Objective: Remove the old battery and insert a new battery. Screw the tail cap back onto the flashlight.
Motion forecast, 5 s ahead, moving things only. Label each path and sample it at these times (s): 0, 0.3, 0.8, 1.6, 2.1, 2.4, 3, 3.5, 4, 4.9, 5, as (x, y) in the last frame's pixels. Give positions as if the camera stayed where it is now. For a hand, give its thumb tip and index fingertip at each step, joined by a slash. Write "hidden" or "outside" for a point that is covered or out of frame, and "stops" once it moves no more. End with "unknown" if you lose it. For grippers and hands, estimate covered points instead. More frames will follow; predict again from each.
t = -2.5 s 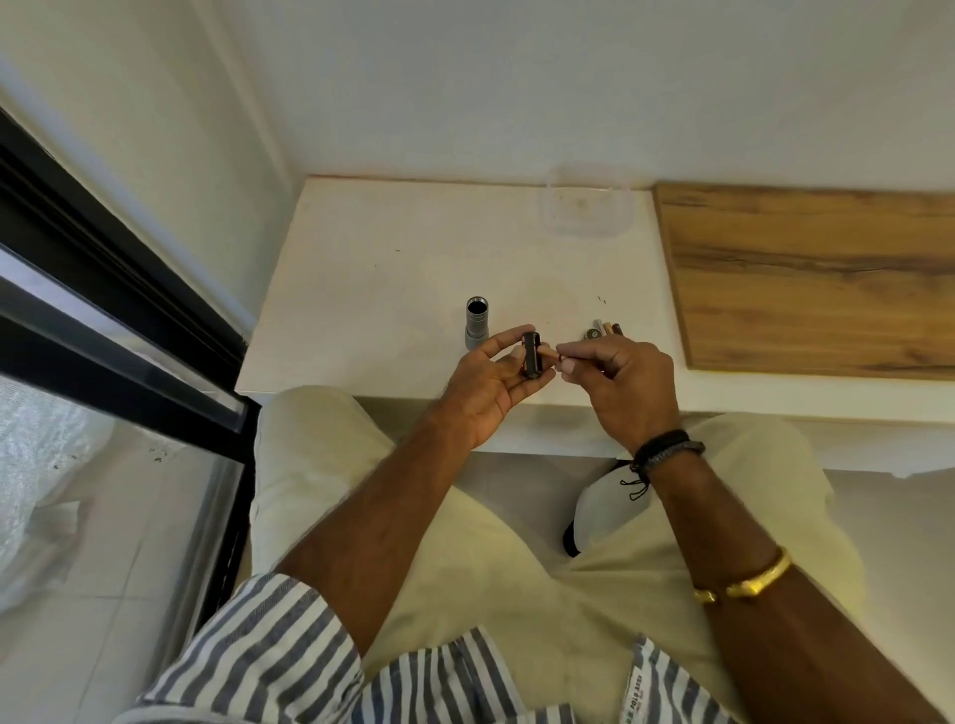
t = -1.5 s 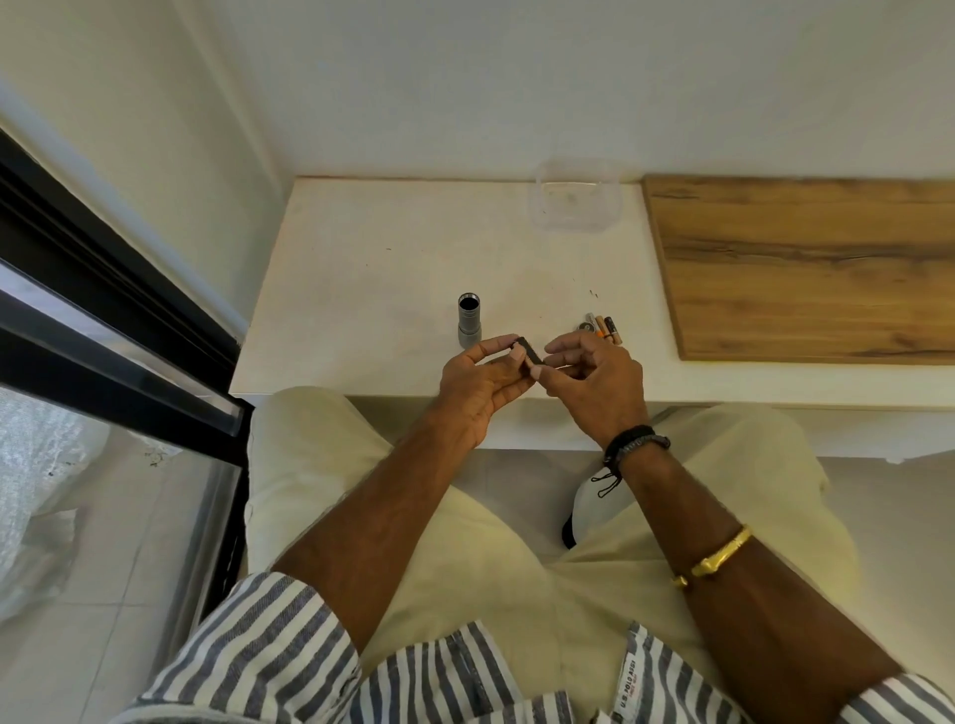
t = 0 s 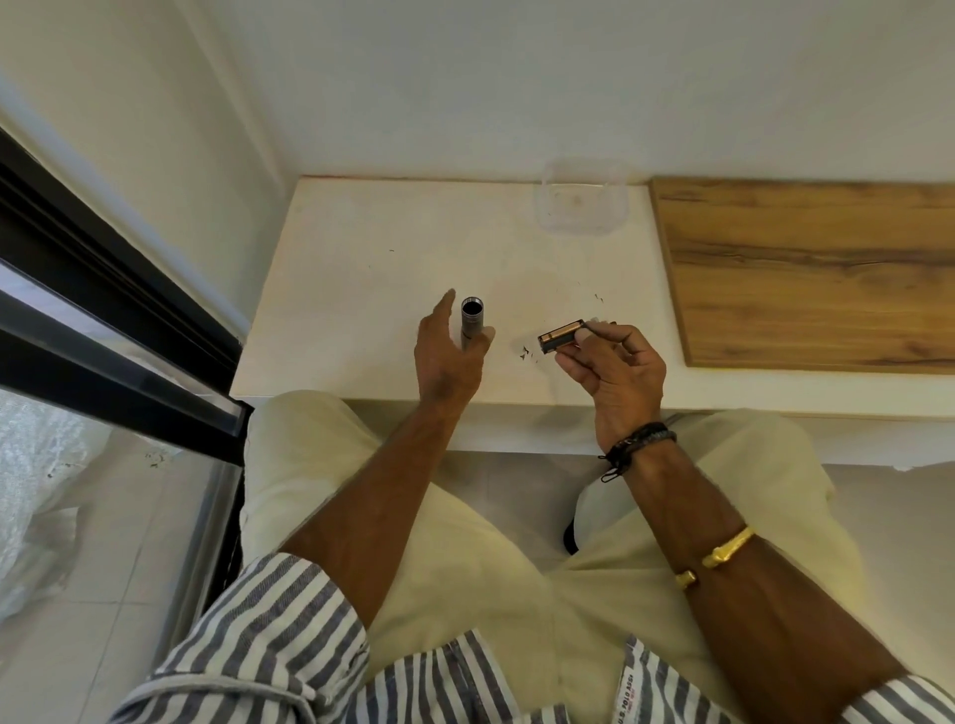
silver flashlight: (472, 319) (486, 326) (522, 353) (523, 354) (517, 354) (517, 351) (519, 353) (520, 358) stops
flashlight tail cap: hidden hidden hidden (591, 334) (584, 330) (571, 324) (549, 348) (550, 354) stops
left hand: (487, 327)/(452, 297) (497, 335)/(492, 319) (532, 361)/(525, 335) (527, 363)/(521, 338) (520, 363)/(516, 339) (517, 361)/(513, 336) (518, 360)/(518, 333) (518, 367)/(518, 341) (518, 368)/(522, 344) stops
right hand: (578, 336)/(585, 327) (574, 335)/(581, 327) (590, 333)/(592, 327) (590, 348)/(597, 322) (579, 337)/(588, 323) (571, 334)/(569, 307) (554, 358)/(546, 329) (554, 362)/(546, 333) (549, 347)/(548, 354) (551, 348)/(550, 348) (553, 338)/(560, 367)

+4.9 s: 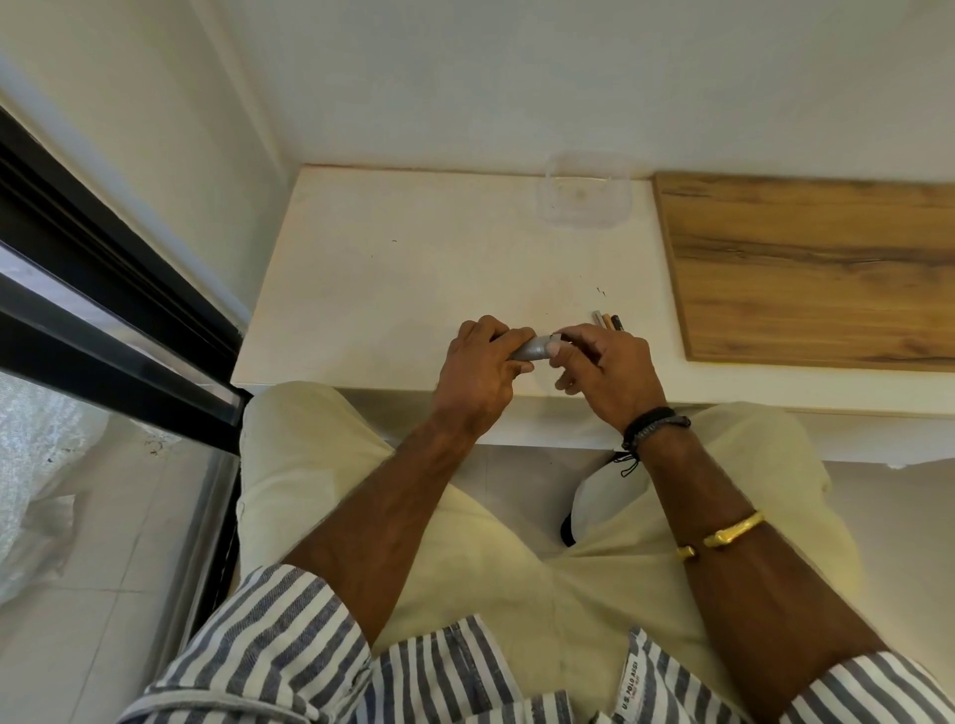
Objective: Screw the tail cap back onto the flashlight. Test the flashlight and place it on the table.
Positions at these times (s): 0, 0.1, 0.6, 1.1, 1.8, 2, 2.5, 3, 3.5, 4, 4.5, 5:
left hand: (521, 358)/(526, 332) (525, 359)/(529, 333) (521, 358)/(524, 333) (517, 361)/(519, 335) (521, 359)/(523, 332) (526, 361)/(530, 335) (521, 359)/(523, 332) (522, 358)/(525, 332) (525, 360)/(529, 335) (524, 362)/(529, 337) (523, 362)/(531, 345) (549, 358)/(537, 332)
right hand: (553, 340)/(552, 340) (555, 330)/(561, 360) (554, 349)/(552, 338) (548, 362)/(547, 330) (552, 356)/(551, 331) (555, 335)/(562, 361) (552, 353)/(552, 336) (550, 353)/(551, 323) (567, 328)/(559, 353) (561, 339)/(562, 345) (556, 350)/(559, 339) (559, 329)/(555, 329)

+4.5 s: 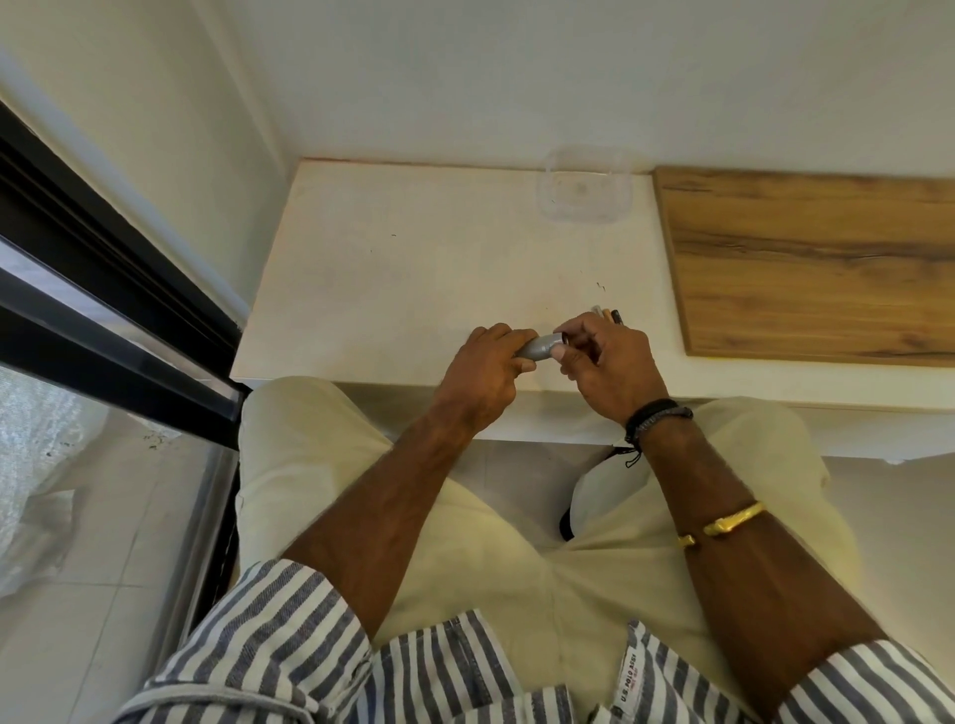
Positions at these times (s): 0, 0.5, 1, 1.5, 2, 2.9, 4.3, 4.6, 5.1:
silver flashlight: (531, 349) (535, 340) (594, 354) (599, 345) (599, 345) (603, 315) (606, 331) (615, 340) (608, 341)
flashlight tail cap: (560, 342) (565, 324) (638, 343) (646, 337) (647, 335) (625, 293) (647, 325) (663, 329) (657, 332)
left hand: (524, 356)/(532, 339) (550, 352)/(537, 326) (428, 295)/(484, 307) (425, 287)/(490, 304) (427, 289)/(493, 305) (414, 290)/(476, 303) (431, 292)/(492, 316) stops
right hand: (556, 344)/(559, 333) (559, 323)/(555, 324) (633, 336)/(618, 329) (642, 332)/(625, 326) (641, 332)/(626, 324) (592, 297)/(595, 293) (650, 301)/(636, 295) (658, 320)/(635, 296) (653, 327)/(638, 309)

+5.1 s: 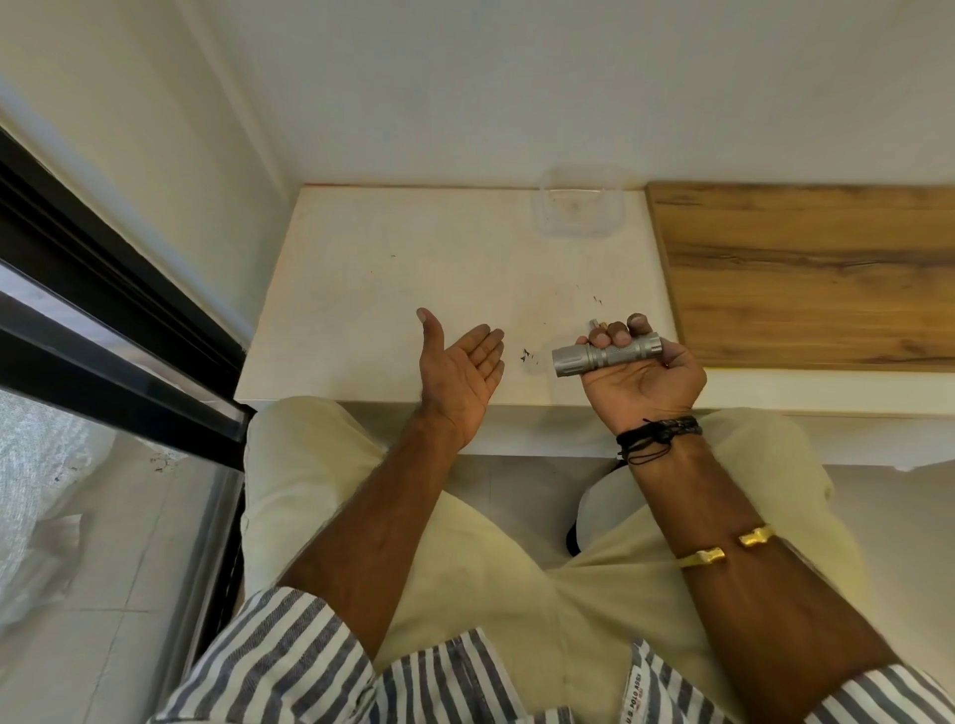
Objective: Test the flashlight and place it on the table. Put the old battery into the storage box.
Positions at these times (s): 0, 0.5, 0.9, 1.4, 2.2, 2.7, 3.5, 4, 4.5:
silver flashlight: (604, 355) (580, 366) (554, 352) (523, 306) (491, 184) (476, 177) (470, 166) stops
flashlight tail cap: (652, 345) (606, 336) (574, 330) (534, 286) (494, 166) (477, 156) (470, 139) stops
left hand: (432, 314)/(492, 332) (542, 372)/(528, 343) (553, 378)/(542, 348) (524, 333)/(514, 307) (494, 209)/(489, 194) (475, 197)/(475, 184) (466, 182)/(448, 164) (510, 230)/(493, 212) (585, 319)/(578, 295)
right hand: (649, 340)/(632, 323) (595, 330)/(591, 322) (546, 322)/(547, 307) (527, 313)/(534, 286) (490, 183)/(498, 167) (474, 172)/(483, 156) (478, 161)/(493, 144) (553, 210)/(556, 206) (624, 305)/(629, 299)

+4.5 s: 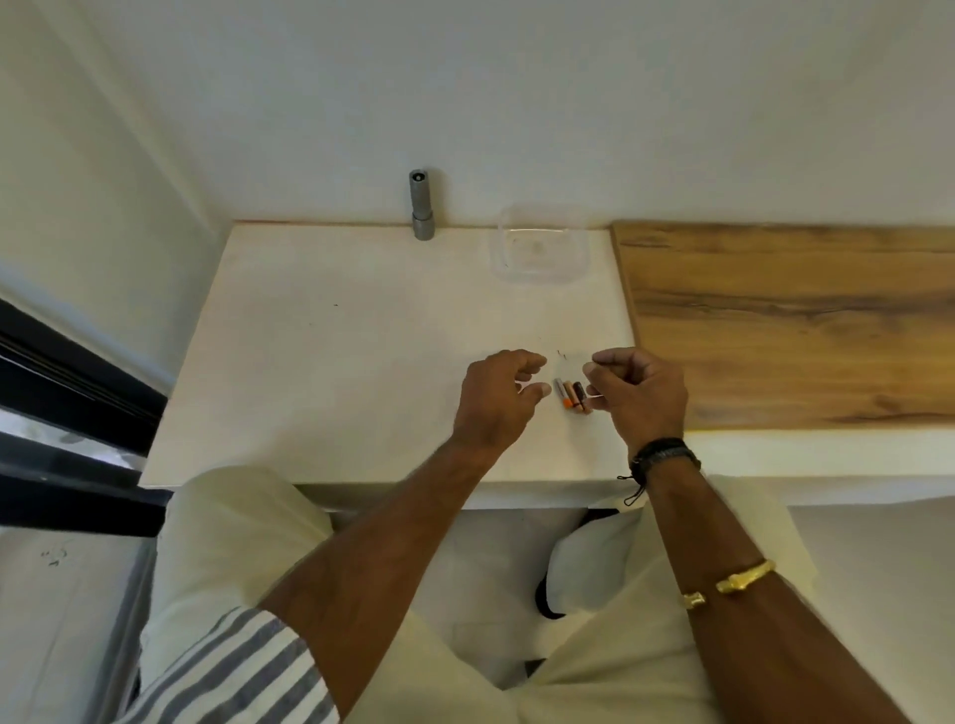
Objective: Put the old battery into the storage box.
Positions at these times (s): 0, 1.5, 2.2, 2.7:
silver and orange battery: (563, 394) (541, 318) (533, 252) (513, 260)
copper-colored battery: (571, 396) (555, 304) (551, 259) (549, 232)
black and copper battery: (580, 396) (568, 303) (543, 234) (528, 269)
left hand: (548, 383)/(540, 356) (535, 315)/(530, 312) (523, 242)/(520, 233) (495, 251)/(501, 247)
right hand: (590, 368)/(595, 362) (564, 306)/(562, 301) (555, 239)/(549, 230) (590, 255)/(586, 241)

